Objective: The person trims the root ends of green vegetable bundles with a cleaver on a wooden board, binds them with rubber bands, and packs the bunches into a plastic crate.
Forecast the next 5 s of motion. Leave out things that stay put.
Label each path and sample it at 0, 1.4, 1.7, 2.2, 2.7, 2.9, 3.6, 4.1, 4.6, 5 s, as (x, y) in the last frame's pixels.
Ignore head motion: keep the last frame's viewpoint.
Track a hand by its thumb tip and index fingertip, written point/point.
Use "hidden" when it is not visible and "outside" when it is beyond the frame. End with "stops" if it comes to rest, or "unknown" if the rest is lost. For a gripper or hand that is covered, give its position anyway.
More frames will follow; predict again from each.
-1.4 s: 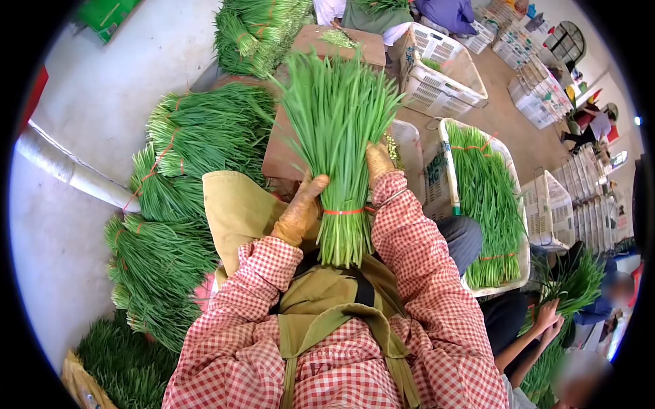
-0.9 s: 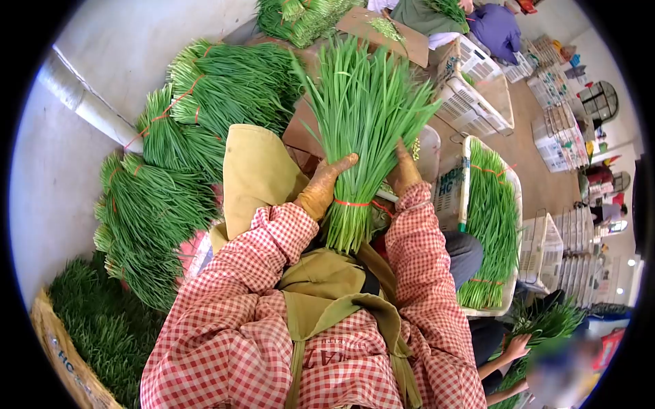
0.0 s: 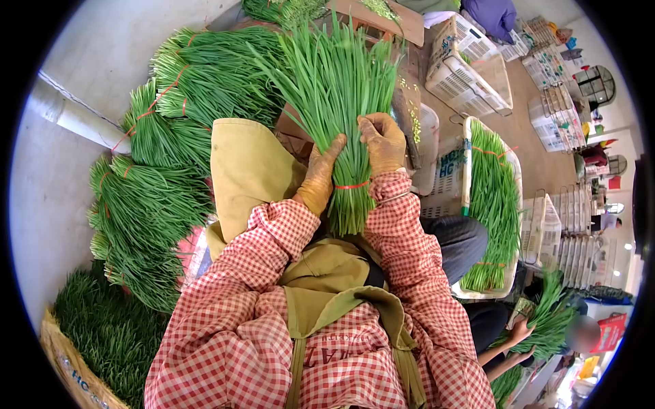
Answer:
banded bunch of green chives: (346, 128) (338, 130) (348, 138) (365, 108) (358, 122) (376, 102) (417, 105) (484, 162) (438, 160) (371, 142)
left hand: (342, 139)/(339, 130) (335, 153)/(331, 139) (338, 148)/(344, 140) (369, 168)/(359, 136) (359, 152)/(351, 135) (376, 141)/(368, 115) (385, 102)/(383, 92) (481, 179)/(494, 146) (380, 127)/(385, 114) (380, 92)/(353, 64)
right hand: (361, 121)/(364, 120) (585, 270)/(579, 219) (588, 258)/(576, 206) (352, 108)/(347, 88) (464, 123)/(442, 120) (403, 145)/(405, 122) (447, 128)/(452, 115) (426, 141)/(416, 131) (439, 156)/(433, 148) (482, 166)/(482, 160)

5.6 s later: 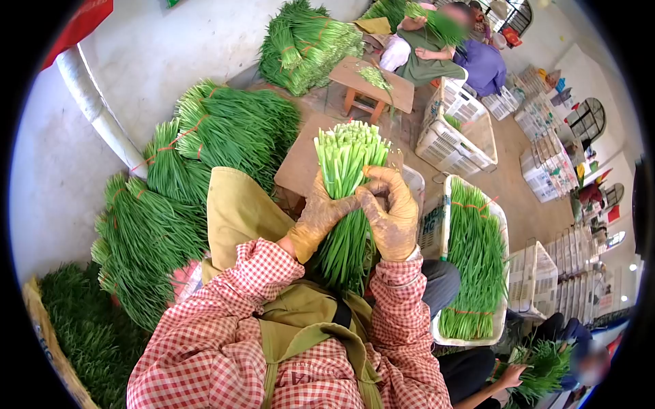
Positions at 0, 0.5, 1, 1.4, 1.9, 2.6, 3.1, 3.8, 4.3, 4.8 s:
banded bunch of green chives: (348, 204) (373, 209) (402, 198) (543, 195) (502, 247) stops
left hand: (366, 194)/(354, 158) (360, 208)/(356, 186) (383, 166)/(377, 154) (537, 136)/(534, 132) (474, 245)/(482, 235) (479, 213)/(480, 208) (479, 214)/(475, 210) (465, 205)/(465, 196) (467, 203)/(472, 191) (463, 204)/(463, 196)
right hand: (363, 194)/(370, 174) (357, 202)/(367, 200) (360, 215)/(435, 156) (521, 184)/(548, 152) (505, 238)/(519, 226) (492, 238)/(508, 228) (477, 217)/(487, 217) (466, 208)/(482, 205) (471, 207)/(474, 209) (467, 207)/(480, 198)

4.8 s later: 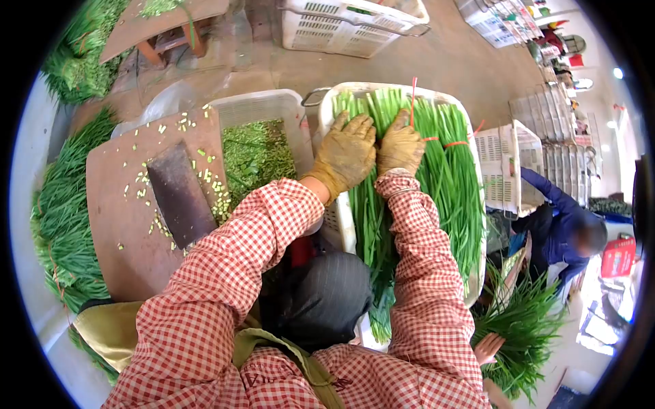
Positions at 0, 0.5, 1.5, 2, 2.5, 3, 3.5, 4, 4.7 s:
banded bunch of green chives: (461, 189) (461, 189) (461, 189) (461, 189) (481, 192) (477, 192) (432, 282) stops
banded bunch of green chives: hidden hidden hidden hidden hidden hidden hidden (118, 381) (119, 341)
left hand: (373, 152)/(370, 129) (372, 150)/(372, 126) (422, 139)/(427, 126) (412, 137)/(402, 132) (415, 141)/(403, 134) (426, 153)/(408, 141) (256, 312)/(245, 289) (136, 383)/(139, 380) (95, 338)/(100, 342)
right hand: (387, 135)/(410, 112) (385, 152)/(414, 141) (386, 156)/(404, 145) (413, 153)/(432, 146) (445, 143)/(456, 138) (435, 152)/(452, 149) (429, 144)/(437, 136) (285, 239)/(295, 219) (330, 262)/(351, 266)

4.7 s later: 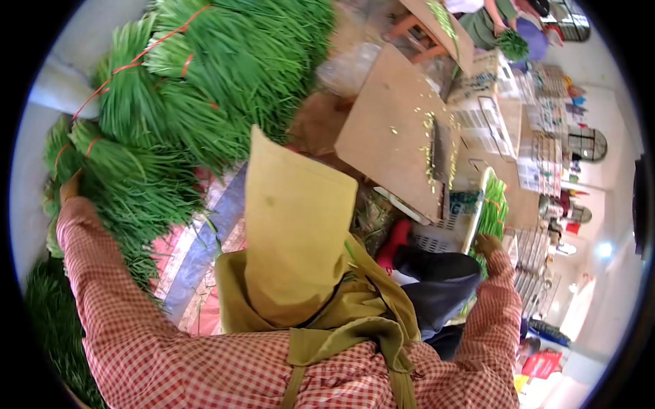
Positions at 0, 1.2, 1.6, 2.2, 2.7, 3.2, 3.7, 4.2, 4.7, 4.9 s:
banded bunch of green chives: (107, 199) (389, 144) (435, 167) (409, 126) (405, 121) (399, 124) (392, 123) (393, 123) (390, 123) (389, 129)
dark steel cleaver: (438, 153) (497, 202) (485, 188) (481, 195) (473, 194) (447, 178) (461, 160) (447, 143) (457, 170) (446, 180)
left hand: (79, 169)/(76, 179) (383, 145)/(407, 123) (422, 202)/(466, 164) (427, 184)/(435, 137) (428, 177)/(431, 145) (431, 174)/(434, 143) (431, 173)/(432, 143) (433, 174)/(437, 143) (432, 182)/(435, 145) (431, 183)/(440, 148)
right hand: (475, 236)/(475, 244) (483, 230)/(477, 226) (468, 222)/(474, 212) (466, 229)/(471, 220) (454, 229)/(463, 218) (431, 211)/(432, 207) (445, 191)/(449, 188) (446, 162)/(444, 158) (447, 191)/(447, 194) (439, 199)/(433, 202)

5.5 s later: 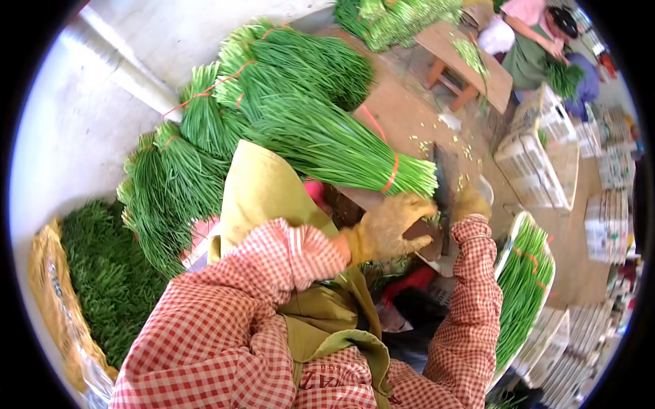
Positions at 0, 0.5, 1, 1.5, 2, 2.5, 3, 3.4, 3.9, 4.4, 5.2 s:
banded bunch of green chives: (343, 151) (358, 156) (444, 269) (450, 277) (451, 280) (472, 334) (420, 287) (404, 324) (429, 306) (443, 370) (382, 387)
left hand: (429, 243)/(433, 210) (364, 179)/(366, 167) (435, 261)/(419, 202) (425, 243)/(425, 230) (443, 248)/(437, 220) (376, 408)/(413, 380) (381, 211)/(405, 175) (388, 289)/(406, 219) (440, 325)/(444, 252) (451, 362)/(490, 253) (360, 376)/(416, 305)
right hand: (452, 195)/(460, 192) (375, 222)/(397, 211) (420, 277)/(439, 255) (436, 298)/(444, 271) (440, 296)/(449, 265) (457, 306)/(457, 279) (462, 296)/(459, 279) (372, 319)/(453, 281) (403, 389)/(505, 339) (424, 347)/(465, 297) (499, 337)/(484, 288)

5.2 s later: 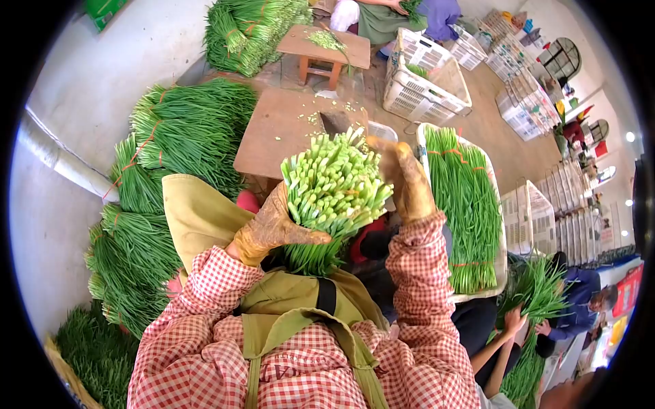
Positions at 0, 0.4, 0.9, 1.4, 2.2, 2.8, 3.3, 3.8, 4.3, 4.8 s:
banded bunch of green chives: (330, 204) (325, 206) (265, 121) (265, 145) (269, 141) (267, 126) (477, 115) (531, 199) (502, 198) (483, 197)
dark steel cleaver: (338, 122) (338, 122) (349, 136) (348, 131) (330, 150) (332, 138) stops
left hand: (328, 243)/(329, 168) (323, 243)/(321, 164) (297, 156)/(329, 116) (290, 166)/(309, 150) (294, 160)/(310, 144) (274, 88)/(264, 68) (508, 17)/(481, 6) (496, 147)/(493, 139) (484, 173)/(478, 172) (484, 167)/(478, 166)
right hand: (406, 151)/(376, 143) (360, 141)/(355, 136) (363, 170)/(371, 162) (361, 164)/(368, 162) (335, 173)/(333, 180) (322, 145)/(339, 134) (501, 151)/(494, 100) (531, 190)/(546, 180) (499, 192)/(513, 184) (484, 192)/(488, 189)

